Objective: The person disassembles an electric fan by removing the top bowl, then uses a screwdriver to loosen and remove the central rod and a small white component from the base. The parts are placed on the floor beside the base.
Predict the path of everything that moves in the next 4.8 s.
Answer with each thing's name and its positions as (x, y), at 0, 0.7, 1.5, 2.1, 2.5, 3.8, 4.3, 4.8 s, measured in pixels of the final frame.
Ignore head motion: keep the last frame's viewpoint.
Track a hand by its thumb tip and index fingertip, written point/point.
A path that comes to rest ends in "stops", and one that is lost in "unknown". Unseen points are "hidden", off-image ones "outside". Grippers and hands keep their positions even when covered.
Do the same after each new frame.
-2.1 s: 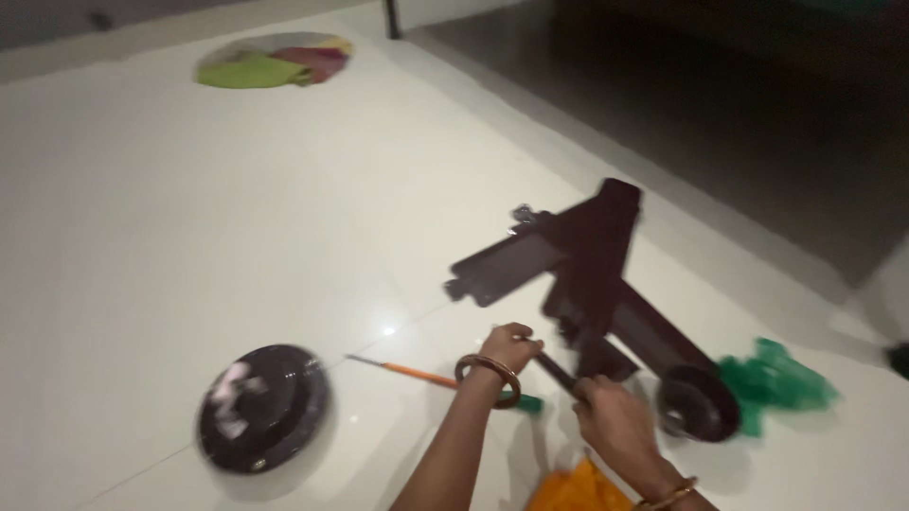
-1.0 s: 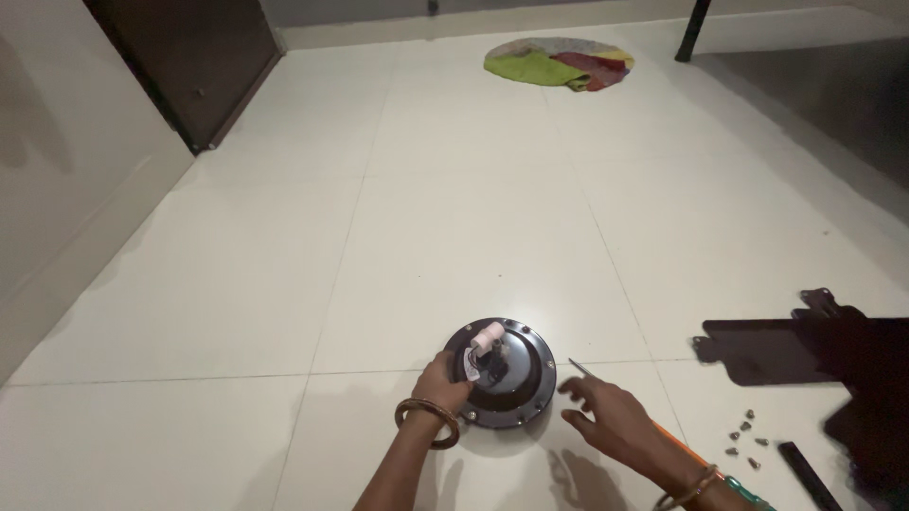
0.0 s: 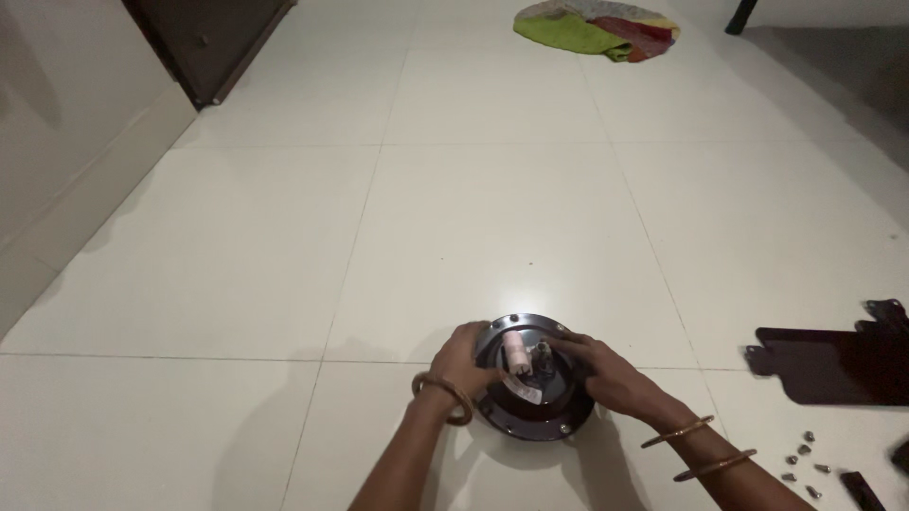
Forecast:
small white cylindrical capacitor: (516, 352) (520, 378) (531, 379) stops
left hand: (501, 378)/(486, 328) (497, 400)/(498, 367) (525, 363)/(507, 352) (520, 366)/(502, 354) stops
right hand: (595, 383)/(548, 343) (543, 400)/(557, 370) (545, 366)/(556, 339) (543, 370)/(558, 329) (544, 352)/(558, 327) (547, 368)/(565, 326) (545, 359)/(560, 335) (544, 368)/(569, 327)

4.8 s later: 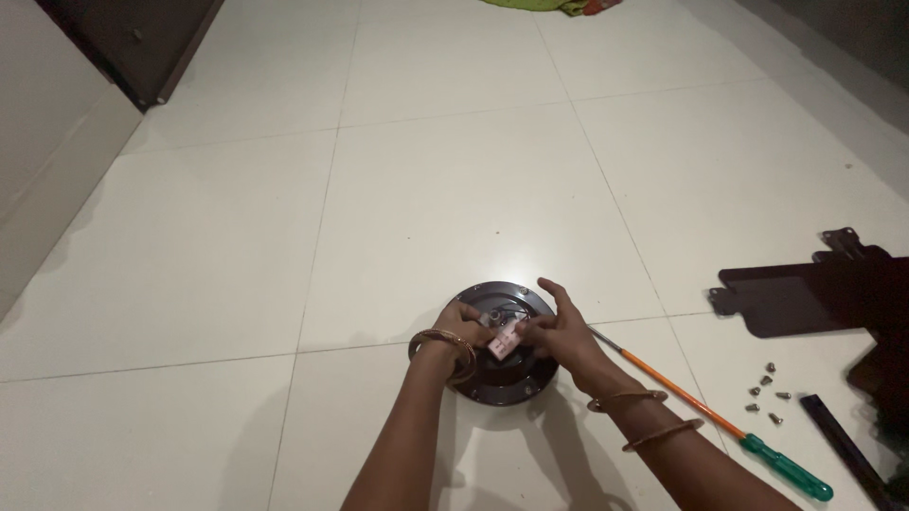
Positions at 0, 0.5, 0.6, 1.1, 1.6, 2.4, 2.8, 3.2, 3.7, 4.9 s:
right hand: (517, 329)/(540, 286) (514, 314)/(533, 289) (521, 313)/(542, 286) (513, 325)/(539, 285) (520, 311)/(546, 293) (536, 321)/(551, 271) (509, 330)/(530, 288) (527, 318)/(522, 304) (506, 324)/(528, 345) (515, 336)/(517, 340)

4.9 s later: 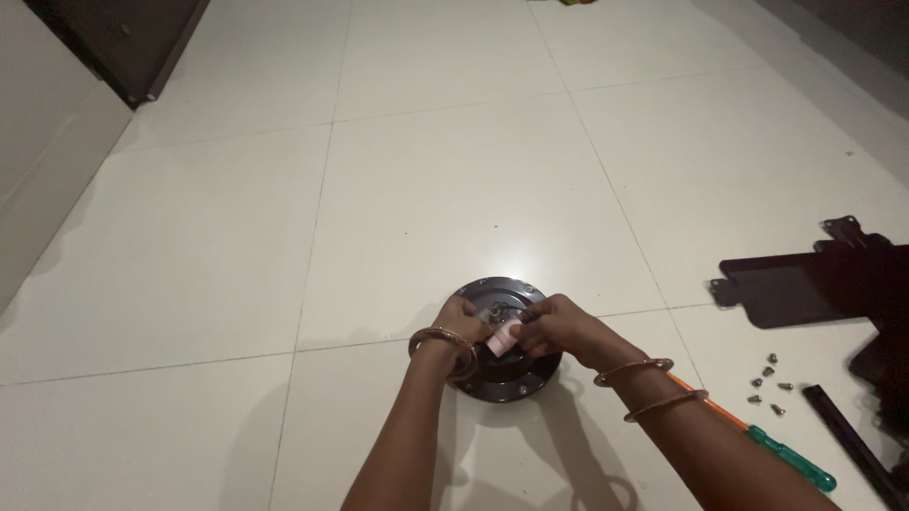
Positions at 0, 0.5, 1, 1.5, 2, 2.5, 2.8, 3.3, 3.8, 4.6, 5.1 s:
left hand: (492, 322)/(470, 311) (493, 319)/(469, 309) (497, 327)/(470, 311) (494, 325)/(472, 310) (498, 327)/(472, 313) (489, 336)/(476, 326) (512, 360)/(490, 338) (487, 357)/(481, 334) (489, 351)/(469, 328) (484, 356)/(478, 335) (488, 355)/(479, 339)
right hand: (513, 331)/(514, 335) (519, 313)/(523, 329) (516, 338)/(514, 327) (511, 319)/(521, 338) (517, 335)/(514, 328) (531, 309)/(527, 301) (502, 306)/(491, 286) (499, 312)/(497, 310) stops

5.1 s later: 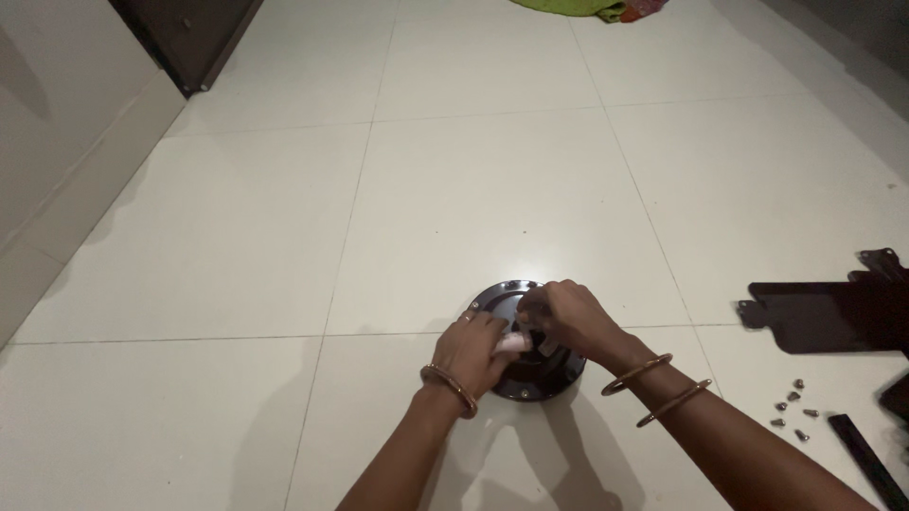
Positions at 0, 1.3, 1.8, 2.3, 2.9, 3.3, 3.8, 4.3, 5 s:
small white cylindrical capacitor: (511, 343) (503, 344) (503, 350) (520, 346) (527, 353) (529, 354) (540, 360) (548, 361) (564, 357)
left hand: (509, 353)/(502, 337) (504, 371)/(498, 328) (508, 362)/(498, 348) (512, 336)/(512, 326) (512, 370)/(523, 338) (513, 361)/(519, 336) (518, 334)/(522, 331) (520, 334)/(525, 328) (512, 341)/(518, 325)
right hand: (524, 315)/(524, 312) (526, 317)/(531, 294) (529, 365)/(521, 377) (517, 361)/(516, 373) (509, 364)/(527, 359) (522, 362)/(534, 356) (532, 372)/(543, 359) (542, 363)/(545, 365) (571, 359)/(570, 340)

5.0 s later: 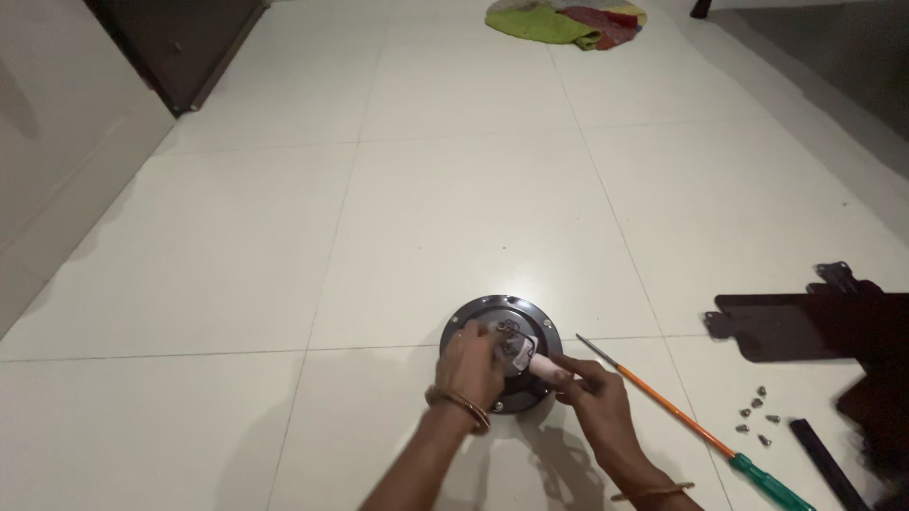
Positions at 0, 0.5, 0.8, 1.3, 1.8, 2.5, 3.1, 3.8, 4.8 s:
small white cylindrical capacitor: (548, 370) (532, 381) (525, 393) (507, 392) (478, 386) (466, 400) (473, 399) (467, 393) (460, 388)
left hand: (498, 356)/(503, 340) (531, 365)/(533, 366) (518, 381)/(532, 377) (523, 391)/(514, 380) (486, 397)/(488, 368) (475, 379)/(484, 383) (478, 369)/(494, 390) (470, 372)/(478, 395) (478, 358)/(481, 375)
right hand: (555, 373)/(553, 354) (546, 394)/(548, 387) (543, 355)/(527, 358) (512, 360)/(513, 376) (664, 403)/(672, 406) (629, 411)/(625, 385) (534, 367)/(532, 354) (499, 383)/(491, 377) (514, 351)/(514, 358)

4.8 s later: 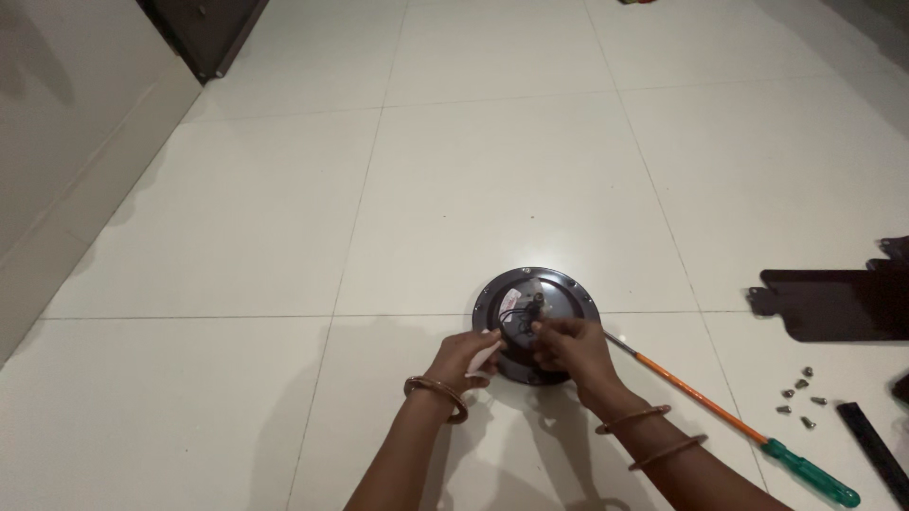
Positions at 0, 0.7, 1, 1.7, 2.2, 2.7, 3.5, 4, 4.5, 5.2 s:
small white cylindrical capacitor: (480, 361) (483, 328) (491, 371) hidden hidden hidden hidden hidden hidden hidden
orange screwdriver with green handle: (729, 416) (729, 416) (729, 416) (729, 416) (729, 416) (729, 416) (729, 416) (725, 425) (747, 427) (739, 425)
left hand: (499, 331)/(502, 349) (496, 327)/(494, 331) (510, 341)/(512, 349) (515, 324)/(520, 309) (516, 314)/(511, 304) (529, 302)/(533, 297) (523, 303)/(531, 294) (518, 306)/(518, 293) (508, 309)/(509, 301) (526, 307)/(520, 299)
right hand: (537, 325)/(537, 333) (539, 317)/(540, 333) (539, 317)/(538, 331) (545, 310)/(541, 312) (546, 313)/(542, 320) (543, 320)/(542, 319) (606, 337)/(619, 322) (680, 397)/(686, 394) (701, 394)/(704, 390) (538, 311)/(539, 308)

